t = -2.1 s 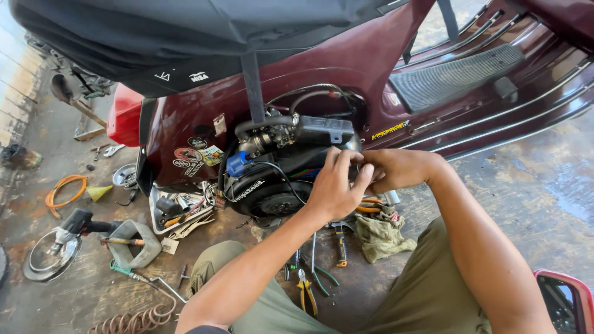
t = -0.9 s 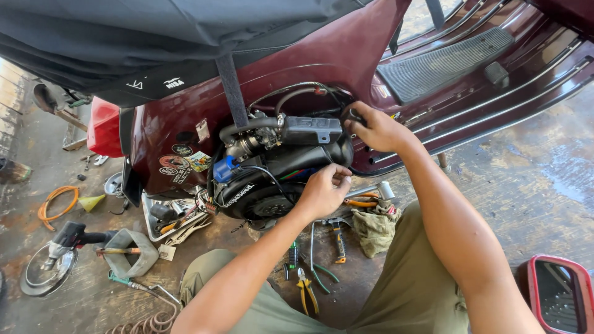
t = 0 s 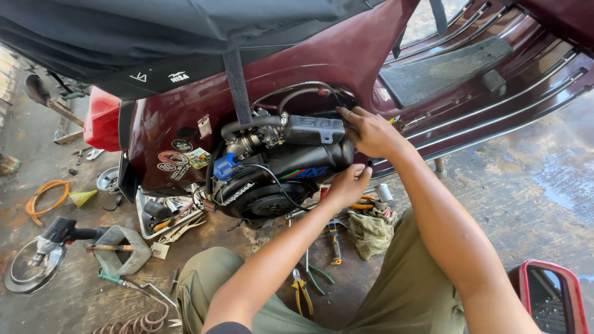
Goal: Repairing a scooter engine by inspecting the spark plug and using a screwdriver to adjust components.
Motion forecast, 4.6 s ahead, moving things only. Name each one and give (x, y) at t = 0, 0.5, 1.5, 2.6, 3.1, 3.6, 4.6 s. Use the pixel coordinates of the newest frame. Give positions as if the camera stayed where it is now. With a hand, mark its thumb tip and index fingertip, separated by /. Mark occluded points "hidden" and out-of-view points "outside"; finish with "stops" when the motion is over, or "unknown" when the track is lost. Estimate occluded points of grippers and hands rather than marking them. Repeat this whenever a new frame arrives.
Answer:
left hand: (370, 169)/(363, 168) (383, 153)/(376, 146) (404, 127)/(402, 121) (395, 105)/(385, 118) (395, 105)/(387, 117) (395, 104)/(387, 115) (429, 131)/(431, 109)
right hand: (344, 132)/(338, 111) (347, 131)/(345, 119) (385, 149)/(389, 149) (383, 142)/(393, 151) (382, 144)/(393, 155) (382, 142)/(392, 155) (432, 135)/(433, 149)

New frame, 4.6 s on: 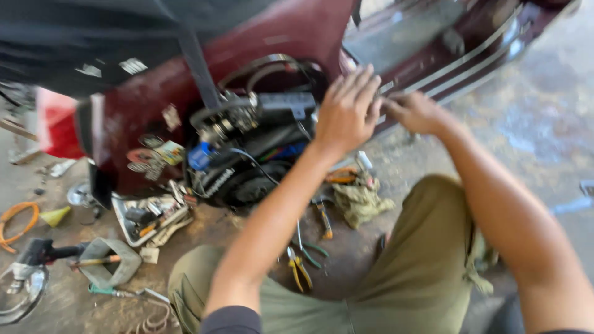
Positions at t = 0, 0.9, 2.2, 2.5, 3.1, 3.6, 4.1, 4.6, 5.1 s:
green and black screwdriver: hidden hidden (242, 221) (242, 221) (242, 221) (242, 221) (242, 221) (242, 222) outside
black plastic box with rubber hose: (287, 105) (287, 105) (253, 104) (254, 116) (242, 99) (253, 107) stops
metal T-handle socket wrench: (390, 96) (383, 186) (341, 181) stops
left hand: (379, 97)/(378, 74) (344, 200)/(343, 193) (192, 121)/(186, 105) (194, 117)/(187, 95) (190, 108)/(185, 89) (228, 181)/(225, 178) (225, 185)/(232, 179) (224, 196)/(232, 197) (180, 141)/(182, 123)
right hand: (385, 102)/(389, 117) (393, 204)/(393, 191) (276, 123)/(269, 87) (275, 135)/(264, 100) (268, 127)/(259, 89) (242, 156)/(240, 161) (285, 227)/(280, 228) (280, 233)/(272, 237) (261, 257)/(238, 247)

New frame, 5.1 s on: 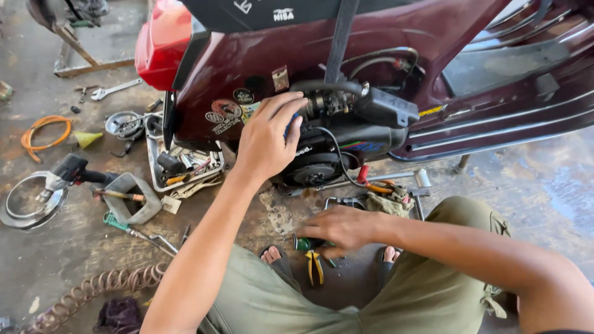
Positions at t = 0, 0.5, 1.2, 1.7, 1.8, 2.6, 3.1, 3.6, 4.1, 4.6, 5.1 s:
green and black screwdriver: (311, 243) (419, 120) (457, 63) (453, 65) (452, 67) (413, 91) (457, 63) (450, 5) (446, 13) (366, 5) (339, 13)
black plastic box with rubber hose: (386, 109) (386, 109) (386, 109) (386, 109) (386, 109) (386, 109) (386, 109) (390, 112) (388, 116) (365, 141) (365, 140)
dark seat cover strap: (340, 42) (340, 42) (339, 29) (346, 12) (347, 11) (355, 26) (342, 16) stops
left hand: (298, 118)/(307, 100) (319, 105)/(328, 75) (312, 67)/(305, 62) (300, 33)/(296, 37) (292, 36)/(287, 38) (339, 52)/(317, 54) (317, 99)/(321, 77) (330, 99)/(333, 67) (331, 109)/(327, 66) (329, 106)/(326, 103) (327, 105)/(325, 86)
right hand: (317, 252)/(296, 235) (407, 140)/(419, 83) (459, 60)/(487, 12) (450, 63)/(476, 17) (451, 66)/(475, 19) (397, 98)/(411, 53) (460, 59)/(498, 6) outside (442, 5)/outside (360, 13)/outside (331, 24)/outside

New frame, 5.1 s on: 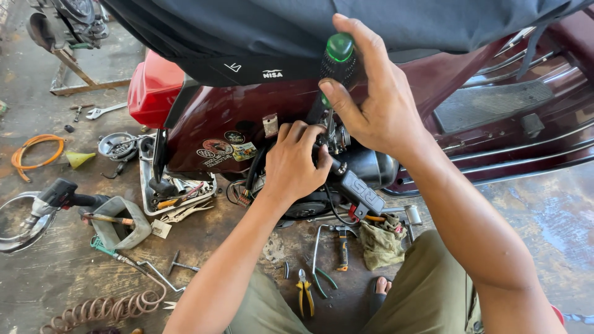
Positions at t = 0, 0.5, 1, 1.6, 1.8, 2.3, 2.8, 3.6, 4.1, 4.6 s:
green and black screwdriver: (335, 74) (329, 77) (331, 79) (305, 88) (309, 84) (309, 81) (306, 78) (301, 73) stops
left hand: (323, 149)/(321, 131) (323, 150)/(321, 133) (322, 147)/(319, 132) (322, 150)/(317, 143) (322, 150)/(317, 141) (321, 150)/(316, 138) (313, 144)/(315, 136) (303, 144)/(315, 135) (299, 141)/(313, 132) (298, 136)/(311, 131)
right hand: (327, 86)/(343, 22) (321, 94)/(332, 29) (309, 103)/(334, 74) (314, 119)/(316, 117) (314, 118)/(319, 116) (318, 118)/(320, 117) stops

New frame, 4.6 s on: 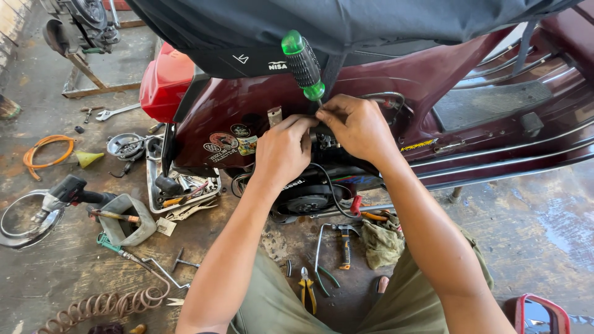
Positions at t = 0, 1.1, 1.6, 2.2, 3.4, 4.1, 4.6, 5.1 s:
green and black screwdriver: (304, 69) (303, 69) (311, 64) (317, 68) (318, 69) (318, 69) (312, 70) (323, 78)
left hand: (303, 131)/(315, 126) (308, 103)/(293, 79) (326, 95)/(311, 58) (333, 92)/(322, 73) (333, 94)/(325, 80) (331, 101)/(324, 87) (317, 110)/(311, 94) (313, 138)/(317, 125)
right hand: (323, 117)/(323, 113) (324, 121)/(324, 116) (325, 120)/(330, 120) (354, 107)/(349, 104) (357, 178)/(368, 157) (335, 94)/(364, 48) (298, 85)/(312, 60) (299, 92)/(308, 45)

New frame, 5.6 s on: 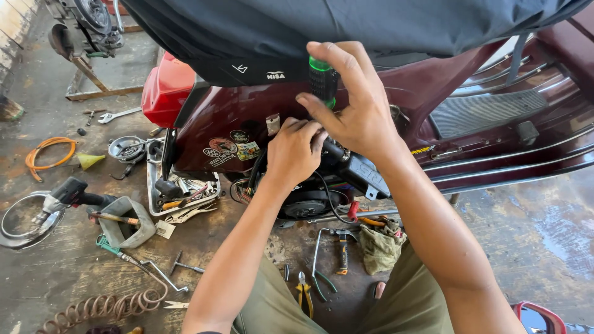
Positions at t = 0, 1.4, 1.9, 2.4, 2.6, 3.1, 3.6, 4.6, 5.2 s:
right hand: (301, 97)/(314, 48) (319, 112)/(320, 113) (314, 113)/(316, 115) (310, 118)/(319, 100) (315, 112)/(320, 109) (314, 117)/(321, 118) (317, 117)/(316, 113) (314, 111)/(321, 111) (314, 111)/(323, 106)

